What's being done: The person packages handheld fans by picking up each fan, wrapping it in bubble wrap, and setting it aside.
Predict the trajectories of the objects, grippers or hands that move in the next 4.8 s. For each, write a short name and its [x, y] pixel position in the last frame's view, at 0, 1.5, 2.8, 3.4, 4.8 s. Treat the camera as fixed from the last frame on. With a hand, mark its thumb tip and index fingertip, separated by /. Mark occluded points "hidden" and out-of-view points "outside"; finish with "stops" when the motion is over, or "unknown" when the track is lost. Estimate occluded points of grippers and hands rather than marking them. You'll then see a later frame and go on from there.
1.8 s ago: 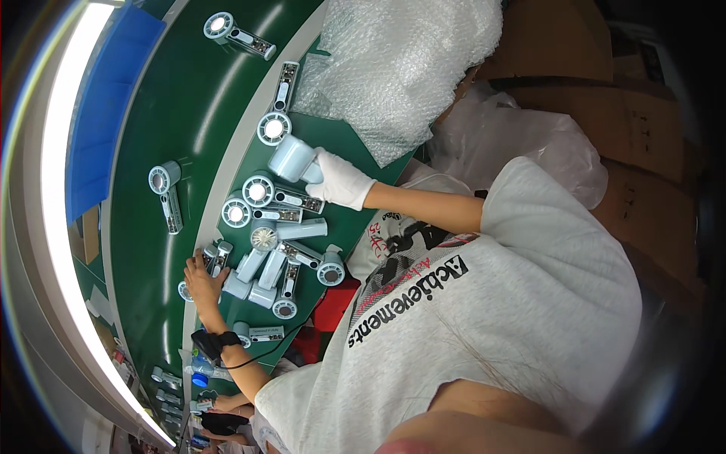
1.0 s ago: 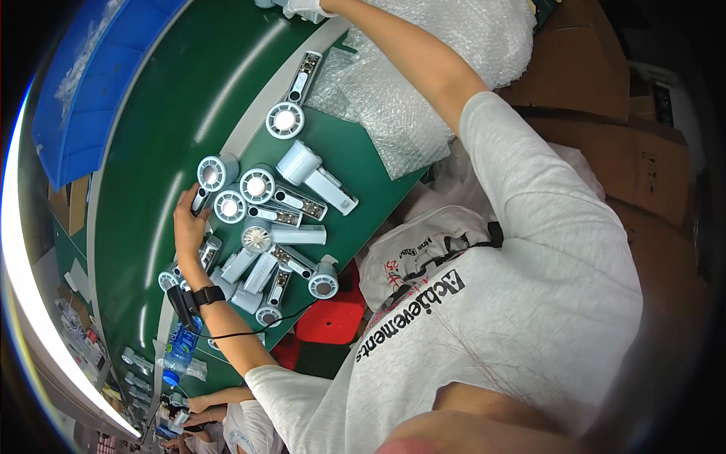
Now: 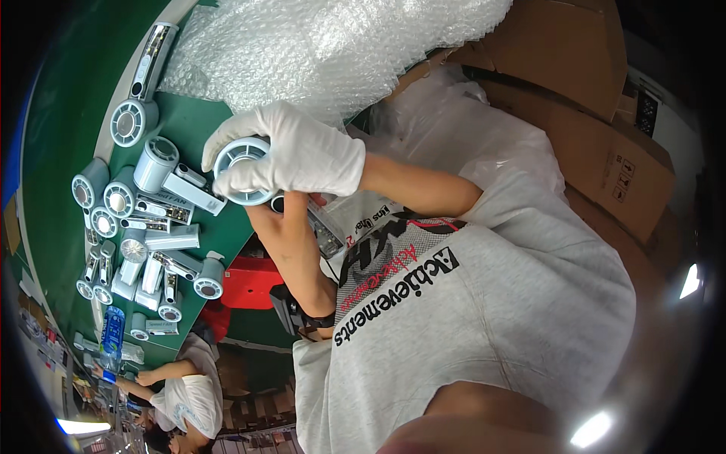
light blue handheld fan: [272, 193] [199, 201] [166, 122] [215, 185] [240, 181]
left hand: [299, 180]/[269, 159] [235, 251]/[183, 233] [267, 281]/[245, 273] [244, 266]/[222, 256] [211, 182]/[255, 167]
right hand: [235, 189]/[213, 164] [201, 227]/[160, 199] [176, 176]/[128, 170] [174, 204]/[148, 189] [501, 17]/[498, 12]

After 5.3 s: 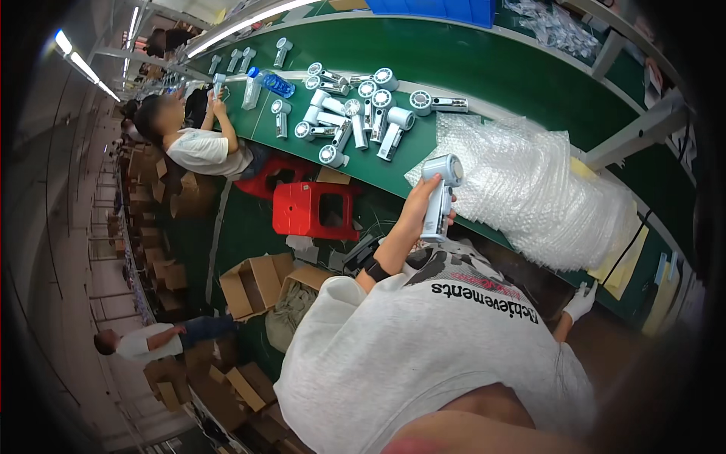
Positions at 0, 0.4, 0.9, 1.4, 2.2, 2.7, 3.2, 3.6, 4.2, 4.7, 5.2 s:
light blue handheld fan: [439, 193] [434, 192] [428, 195] [418, 198] [393, 190] [404, 193] [416, 186] [412, 249] [423, 205] [423, 193] [418, 199]
bubble wrap pouch: hidden hidden hidden hidden hidden hidden hidden [442, 163] [434, 154] [429, 151] [431, 161]
left hand: [438, 173]/[446, 178] [431, 172]/[436, 174] [425, 178]/[428, 176] [412, 182]/[413, 178] [384, 171]/[390, 166] [398, 174]/[404, 170] [400, 174]/[399, 156] [415, 188]/[424, 186] [426, 172]/[427, 171] [421, 174]/[422, 171] [411, 166]/[413, 167]
right hand: [585, 282]/[588, 281] [580, 286]/[584, 285] [578, 286]/[582, 287] [579, 282]/[582, 279] [483, 159]/[481, 151] [413, 166]/[411, 158] [433, 154]/[420, 149] [433, 235]/[412, 228] [409, 209]/[418, 205] [413, 208]/[434, 198] [407, 203]/[418, 196]

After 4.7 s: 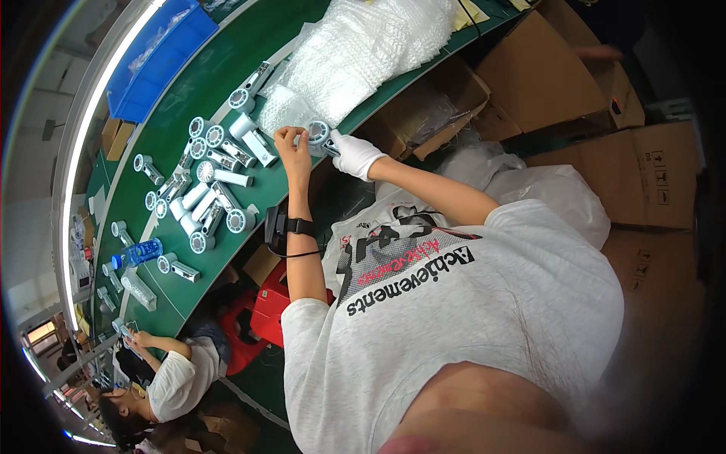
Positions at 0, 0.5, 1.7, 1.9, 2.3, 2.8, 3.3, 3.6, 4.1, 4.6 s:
light blue handheld fan: [327, 142] [331, 137] [340, 164] [337, 163] [334, 161] [331, 162] [326, 161] [333, 162] stops
bubble wrap pouch: [289, 111] [299, 107] [312, 135] [311, 138] [311, 138] [300, 140] [304, 138] [306, 143] [295, 136] [295, 141]
left hand: [307, 132]/[305, 131] [295, 133]/[296, 133] [321, 168]/[312, 159] [315, 170]/[308, 163] [310, 168]/[298, 163] [311, 169]/[306, 168] [310, 164]/[306, 167] [312, 164]/[310, 167] [315, 154]/[311, 155] [321, 153]/[318, 155]
right hand: [337, 157]/[336, 134] [330, 148]/[327, 139] [350, 184]/[342, 159] [346, 186]/[340, 163] [342, 184]/[339, 157] [340, 185]/[337, 158] [338, 183]/[340, 165] [342, 179]/[340, 161] [320, 161]/[324, 160] [325, 156]/[332, 168]

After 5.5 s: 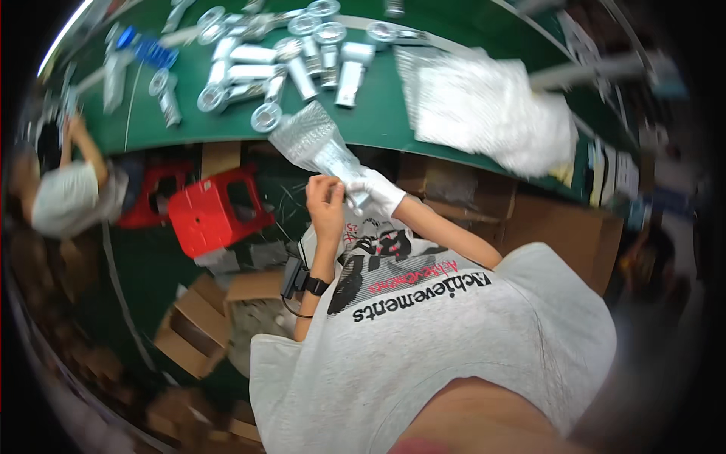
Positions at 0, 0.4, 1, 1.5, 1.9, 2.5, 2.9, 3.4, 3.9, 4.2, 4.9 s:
light blue handheld fan: [338, 168] [329, 193] hidden hidden hidden hidden hidden hidden hidden hidden hidden
bubble wrap pouch: [314, 142] [323, 191] hidden hidden hidden hidden hidden hidden hidden hidden hidden
light blue handheld fan: [394, 7] [394, 7] [394, 7] [453, 11] [453, 0] [454, 45] [455, 52] [452, 27] [442, 39] [427, 34] [485, 42]
left hand: [338, 185]/[335, 184] [319, 185]/[316, 182] [289, 170]/[296, 161] [277, 223]/[276, 212] [401, 121]/[393, 129] [434, 89]/[425, 93] [439, 89]/[426, 92] [424, 81]/[404, 30] [383, 37]/[394, 56] [360, 39]/[381, 53] [409, 53]/[431, 59]
right hand: [346, 183]/[340, 181] [333, 204]/[331, 186] [427, 251]/[429, 244] [446, 37]/[460, 32] [442, 28]/[444, 22] [427, 36]/[413, 32] [423, 44]/[408, 40] [430, 24]/[423, 21] [423, 43]/[403, 27] [425, 68]/[414, 60] [452, 71]/[431, 68]

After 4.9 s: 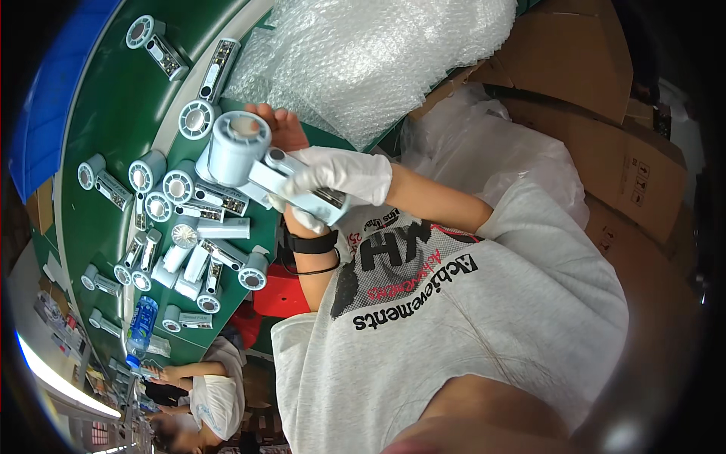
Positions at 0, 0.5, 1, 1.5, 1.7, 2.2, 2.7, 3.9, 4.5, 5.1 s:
light blue handheld fan: [270, 170] [370, 78] [353, 144] [162, 20] [132, 39] [132, 39] [132, 39] [132, 39] hidden hidden
bubble wrap pouch: hidden [279, 95] [289, 90] [151, 9] [130, 38] [130, 38] [130, 38] [130, 38] hidden hidden
light blue handheld fan: [155, 45] [155, 45] [155, 45] [155, 45] outside [246, 153] [287, 197] [273, 264] [239, 250] [284, 250]
left hand: [234, 164]/[248, 114] [324, 143]/[318, 137] [305, 137]/[302, 137] [164, 63]/[157, 63] [133, 75]/[126, 73] [226, 137]/[253, 105] [288, 182]/[260, 148] [225, 228]/[236, 183] [191, 206]/[203, 152] [255, 167]/[290, 106]
right hand: [286, 201]/[268, 191] [380, 125]/[339, 123] [355, 165]/[353, 141] [165, 44]/[163, 41] [187, 7]/outside [219, 91]/[218, 57] [245, 162]/[219, 153] [251, 240]/[231, 221] [307, 266]/[261, 237] [292, 205]/[260, 195]

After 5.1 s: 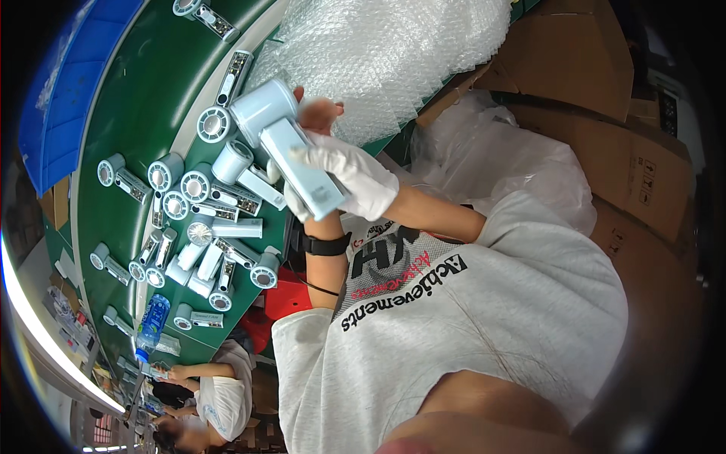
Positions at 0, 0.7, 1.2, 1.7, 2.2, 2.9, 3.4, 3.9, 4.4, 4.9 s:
light blue handheld fan: [286, 144] [368, 143] [336, 72] [144, 14] [144, 14] [144, 14] [144, 14] [144, 14] hidden hidden
bubble wrap pouch: hidden [298, 109] [326, 61] [141, 15] [141, 15] [141, 15] [141, 15] [141, 15] [141, 15] hidden
light blue handheld fan: [202, 14] [202, 14] [202, 14] outside [216, 126] [287, 172] [288, 173] [274, 183] [265, 204] [267, 182]
left hand: [270, 145]/[303, 97] [316, 135]/[315, 131] [301, 146]/[300, 143] [232, 123]/[223, 117] [232, 124]/[228, 107] [298, 167]/[254, 140] [311, 168]/[247, 144] [322, 170]/[237, 160] [268, 177]/[218, 156] [220, 157]/[246, 119]
right hand: [301, 163]/[273, 163] [372, 178]/[359, 144] [329, 102]/[300, 93] outside [254, 130]/[246, 96] [247, 139]/[217, 120] [249, 132]/[230, 105] [231, 136]/[217, 121] [258, 148]/[213, 134] [286, 186]/[248, 174]

